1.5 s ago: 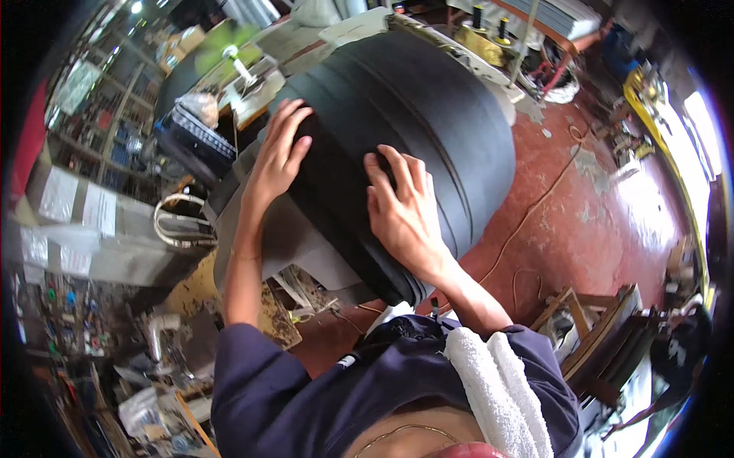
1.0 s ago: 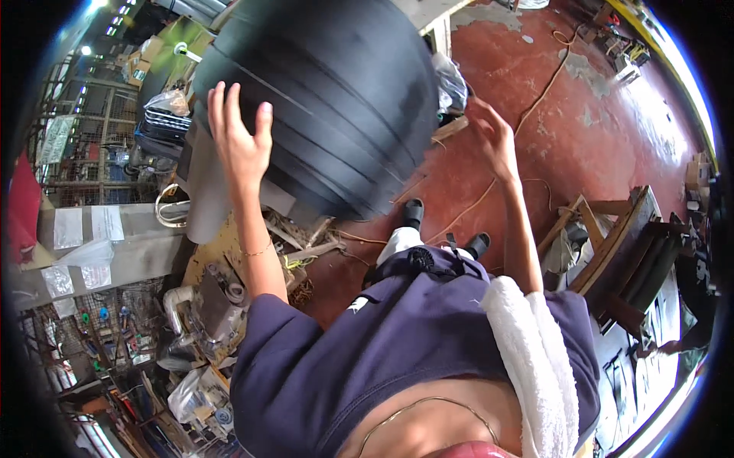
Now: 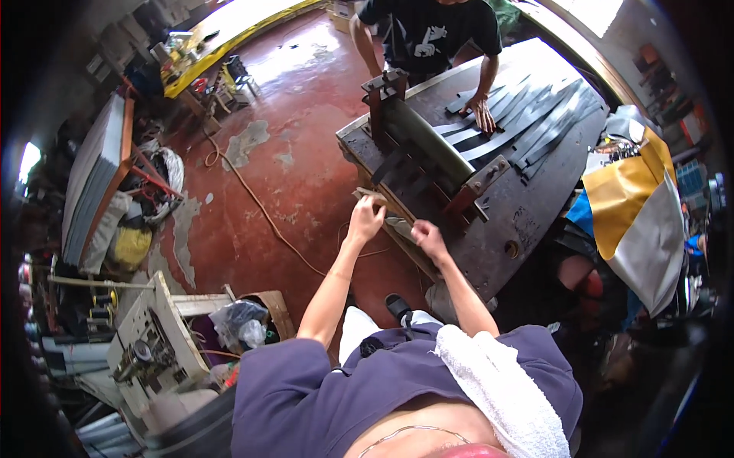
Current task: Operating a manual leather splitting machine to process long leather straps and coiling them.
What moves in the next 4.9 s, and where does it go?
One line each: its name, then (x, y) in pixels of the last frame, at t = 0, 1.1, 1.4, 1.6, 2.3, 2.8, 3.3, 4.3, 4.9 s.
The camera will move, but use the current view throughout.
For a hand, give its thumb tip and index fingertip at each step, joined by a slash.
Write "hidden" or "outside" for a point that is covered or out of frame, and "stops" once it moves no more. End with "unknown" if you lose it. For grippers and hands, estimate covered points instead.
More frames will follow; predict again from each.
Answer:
bunch of long black leather straps: (442, 155) (420, 171) (420, 170) (421, 171) (420, 181) (415, 184) (411, 194) (406, 203) (409, 203)
left hand: (383, 207)/(379, 200) (388, 196)/(397, 189) (394, 188)/(401, 185) (399, 185)/(403, 182) (396, 194)/(399, 191) (390, 198)/(394, 196) (390, 204)/(393, 201) (398, 196)/(398, 199) (394, 192)/(389, 187)
right hand: (412, 230)/(414, 223) (413, 196)/(410, 189) (429, 189)/(424, 181) (438, 189)/(427, 183) (395, 221)/(396, 227) (366, 234)/(369, 241) (339, 265)/(346, 251) (334, 259)/(334, 261) (332, 265)/(332, 265)

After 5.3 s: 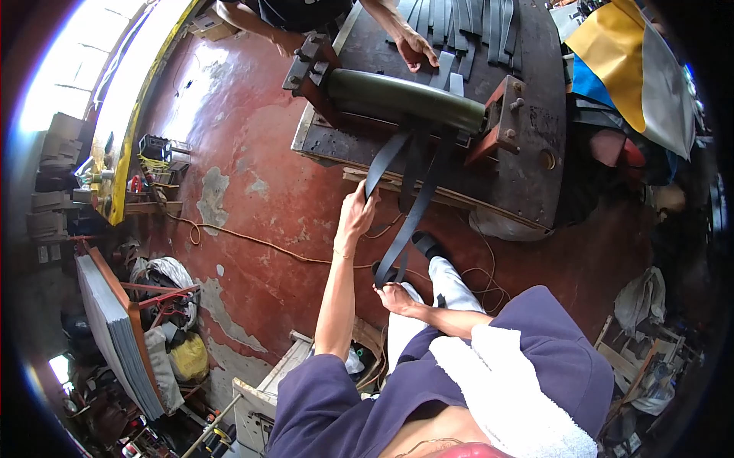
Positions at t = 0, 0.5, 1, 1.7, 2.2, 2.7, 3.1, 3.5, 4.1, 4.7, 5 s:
bunch of long black leather straps: (409, 188) (412, 195) (416, 212) (411, 263) (394, 331) (428, 457) outside (362, 373) hidden outside outside
left hand: (376, 189)/(374, 184) (407, 191)/(398, 179) (425, 219)/(421, 215) (420, 282)/(417, 279) (405, 346)/(384, 312) outside/(413, 416) outside/(488, 457) (456, 375)/(460, 378) unknown
right hand: (377, 290)/(375, 287) (376, 299)/(377, 295) (384, 290)/(390, 287) (407, 241)/(401, 243) (380, 342)/(376, 334) outside outside unknown

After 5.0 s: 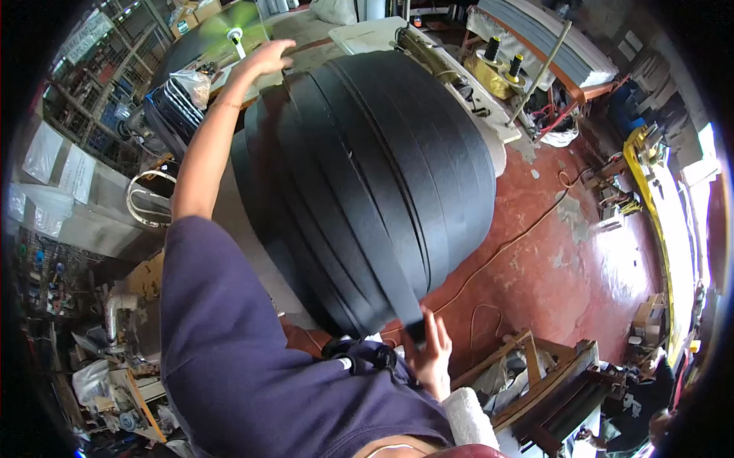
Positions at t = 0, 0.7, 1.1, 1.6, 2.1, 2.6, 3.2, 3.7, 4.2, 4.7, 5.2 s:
bunch of long black leather straps: (350, 200) (341, 247) (341, 247) (341, 247) (341, 247) (341, 247) hidden hidden hidden hidden hidden
bunch of long black leather straps: hidden hidden hidden (558, 399) (558, 399) (558, 399) (558, 399) (550, 405) (544, 397) (537, 382) (531, 363)
left hand: (309, 60)/(309, 51) (312, 99)/(302, 84) (397, 213)/(385, 177) (334, 157)/(292, 160) (337, 168)/(301, 177) (360, 198)/(313, 202) (546, 333)/(549, 320) (549, 393)/(550, 394) (535, 367)/(536, 365) (524, 336)/(521, 336) (511, 306)/(510, 305)
right hand: (407, 332)/(427, 309) (448, 343)/(475, 321) (479, 383)/(486, 377) (482, 372)/(484, 367) (485, 374)/(486, 370) (486, 376)/(486, 372) (526, 400)/(529, 406) (541, 404)/(539, 402) (539, 376)/(532, 376) (526, 347)/(523, 343) (513, 316)/(512, 312)

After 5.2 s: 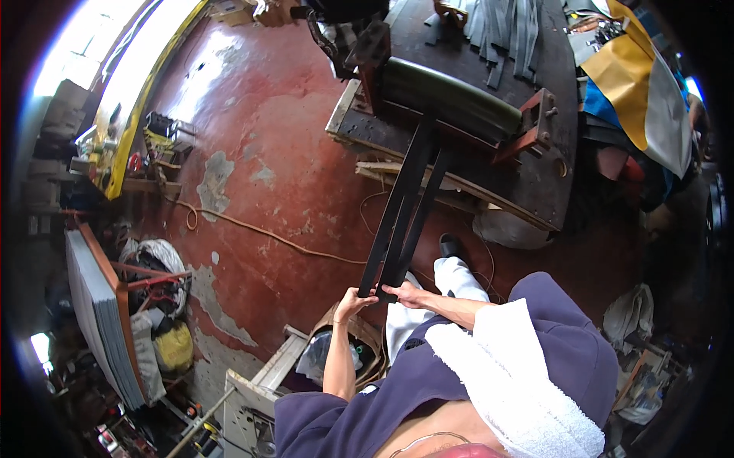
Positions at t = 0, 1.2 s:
bunch of long black leather straps: (407, 206) (415, 362)
left hand: (377, 298)/(375, 295) (432, 355)/(394, 362)
right hand: (382, 285)/(377, 283) (453, 361)/(422, 341)

